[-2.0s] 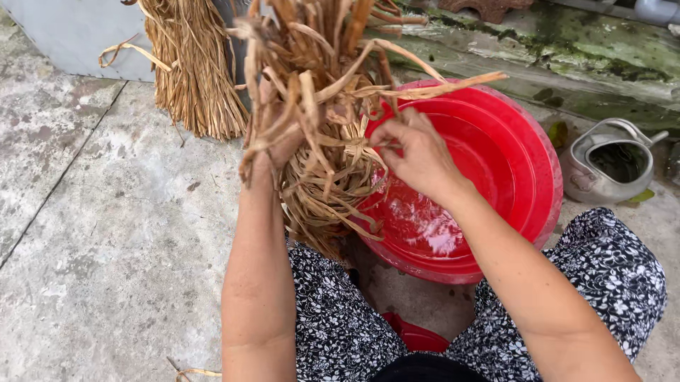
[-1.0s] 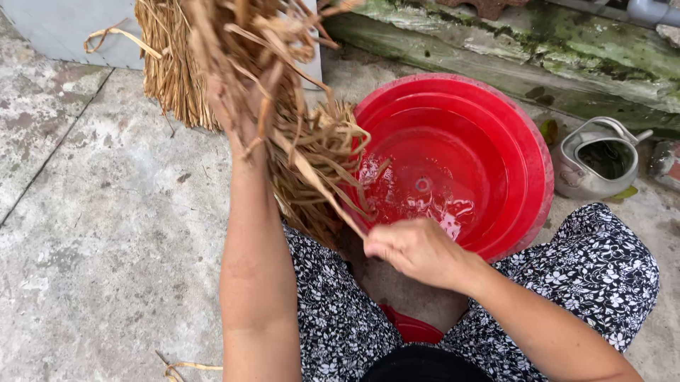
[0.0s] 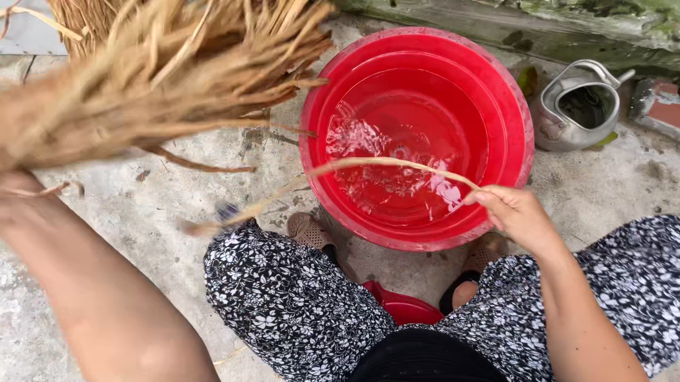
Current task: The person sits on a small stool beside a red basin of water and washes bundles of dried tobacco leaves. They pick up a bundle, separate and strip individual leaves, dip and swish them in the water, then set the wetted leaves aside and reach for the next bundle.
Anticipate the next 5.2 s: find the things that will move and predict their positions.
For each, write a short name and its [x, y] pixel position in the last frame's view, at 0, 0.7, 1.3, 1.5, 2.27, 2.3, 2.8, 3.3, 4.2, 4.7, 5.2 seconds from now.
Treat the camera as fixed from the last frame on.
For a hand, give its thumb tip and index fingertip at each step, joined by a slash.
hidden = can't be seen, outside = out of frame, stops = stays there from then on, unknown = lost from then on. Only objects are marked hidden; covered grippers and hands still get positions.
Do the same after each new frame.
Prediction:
loose bundle of dried leaves: [149, 85] [202, 172] [228, 176] stops
slim bundle of dried leaves: hidden hidden hidden hidden hidden hidden hidden hidden hidden [192, 169] [309, 155]
single long dried leaf strand: [356, 161] [402, 138] [479, 103] [450, 129] [410, 166] [409, 167] [402, 163] [399, 160] [390, 154] [394, 155] [386, 164]
left hand: outside [232, 282]/[237, 283] [248, 255]/[250, 256] [248, 256]/[250, 258] [155, 246]/[162, 244] [142, 246]/[152, 243] [212, 231]/[219, 226] [225, 266]/[229, 261] [239, 239]/[230, 238] [198, 174]/[202, 183] [314, 159]/[306, 149]
right hand: [473, 198]/[460, 202] [505, 146]/[493, 146] [556, 132]/[550, 124] [434, 157]/[425, 149] [396, 208]/[393, 198] [396, 208]/[393, 200] [385, 193]/[382, 183] [392, 202]/[390, 194] [388, 196]/[384, 191] [390, 179]/[385, 173] [346, 163]/[347, 140]

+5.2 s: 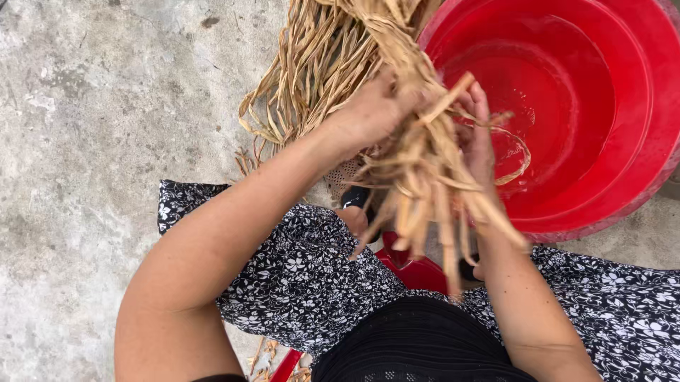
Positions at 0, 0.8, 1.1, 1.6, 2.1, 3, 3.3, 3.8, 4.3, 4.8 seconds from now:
slim bundle of dried leaves: [414, 90] outside [497, 4] [514, 11] [506, 27] [610, 15] [595, 16] [543, 7] [571, 26] [545, 25]
left hand: [430, 99]/[415, 80] [477, 57]/outside outside outside [580, 13]/outside outside outside outside outside outside
right hand: [450, 120]/[463, 91] outside outside [519, 72]/[519, 40] [635, 20]/[603, 6] [619, 48]/[664, 15] [671, 10]/outside outside [597, 59]/[638, 48] [574, 68]/[557, 86]

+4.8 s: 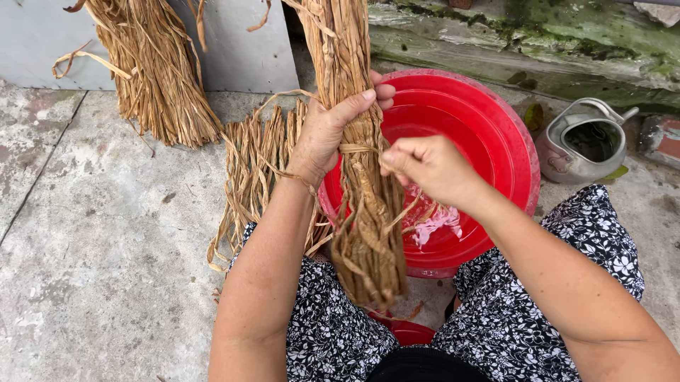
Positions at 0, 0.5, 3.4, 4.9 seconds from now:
slim bundle of dried leaves: [356, 138] [352, 139] [145, 197] [288, 178]
left hand: [370, 94]/[375, 75] [368, 92]/[372, 73] [118, 170]/[113, 160] [282, 151]/[277, 145]
right hand: [390, 151]/[392, 163] [390, 161]/[394, 172] [254, 110]/[263, 110] [312, 220]/[304, 190]

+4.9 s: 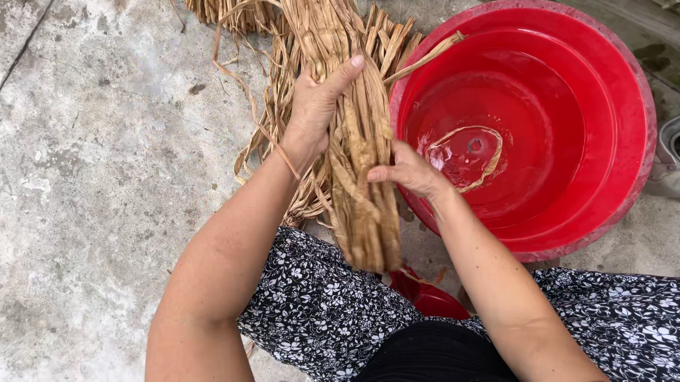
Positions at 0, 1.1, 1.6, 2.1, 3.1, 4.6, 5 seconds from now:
loose bundle of dried leaves: [292, 138] [292, 138] [204, 119] outside [342, 74] [335, 84] [340, 87]
slim bundle of dried leaves: [351, 106] [453, 106] [438, 86] [355, 40] outside stops
left hand: [357, 66]/[346, 54] [311, 272]/[299, 258] [116, 177]/[114, 176] outside [357, 115]/[330, 99] [378, 47]/[369, 26] [387, 71]/[377, 17]
right hand: [369, 172]/[361, 128] [438, 126]/[444, 108] [420, 113]/[427, 94] [365, 68]/[391, 36] [401, 30]/outside [394, 56]/[411, 42] [373, 77]/[397, 63]

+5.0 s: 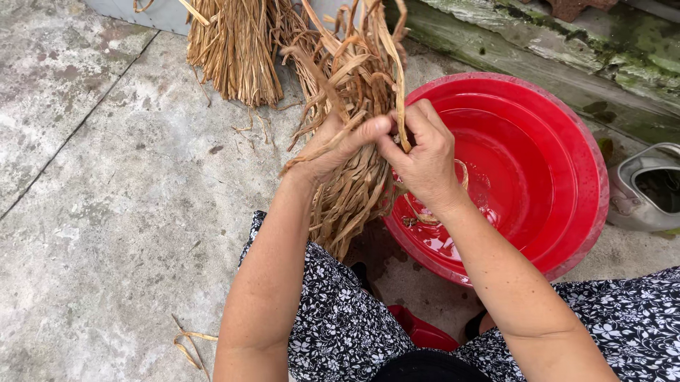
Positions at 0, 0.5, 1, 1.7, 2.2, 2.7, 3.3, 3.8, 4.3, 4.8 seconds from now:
loose bundle of dried leaves: [351, 143] [339, 138] [322, 138] [336, 145] [341, 145] [341, 147] [342, 146] [344, 145] [347, 141] [351, 144]
left hand: [386, 127]/[376, 93] [361, 102]/[349, 87] [331, 101]/[311, 83] [363, 114]/[354, 99] [366, 112]/[344, 109] [366, 116]/[354, 118] [368, 111]/[344, 95] [368, 111]/[345, 100] [373, 118]/[363, 105] [385, 127]/[377, 111]
right hand: [376, 133]/[393, 123] [391, 156]/[392, 150] [407, 162]/[401, 148] [381, 128]/[380, 105] [385, 145]/[388, 122] [383, 142]/[382, 126] [416, 122]/[394, 134] [384, 135]/[396, 122] [421, 137]/[412, 162] [413, 119]/[418, 119]

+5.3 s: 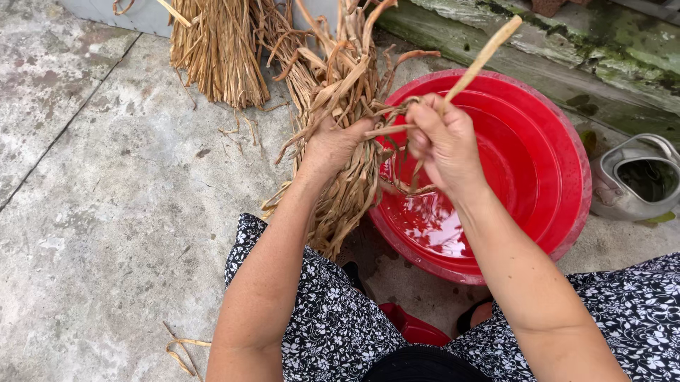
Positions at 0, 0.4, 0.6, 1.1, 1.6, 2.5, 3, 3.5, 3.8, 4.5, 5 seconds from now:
left hand: [368, 127]/[358, 125] [355, 116]/[338, 116] [366, 121]/[349, 120] [365, 120]/[354, 115] [382, 139]/[385, 120] [367, 145]/[365, 130] [379, 136]/[373, 113] [378, 141]/[369, 112] [369, 126]/[359, 101] [365, 129]/[358, 112] [374, 139]/[362, 120]
right hand: [421, 108]/[414, 120] [396, 159]/[393, 162] [422, 152]/[410, 179] [410, 128]/[415, 130] [374, 153]/[392, 141] [399, 167]/[390, 179] [398, 158]/[401, 161] [415, 134]/[416, 141] [396, 174]/[393, 185] [398, 172]/[397, 177] [422, 130]/[426, 128]

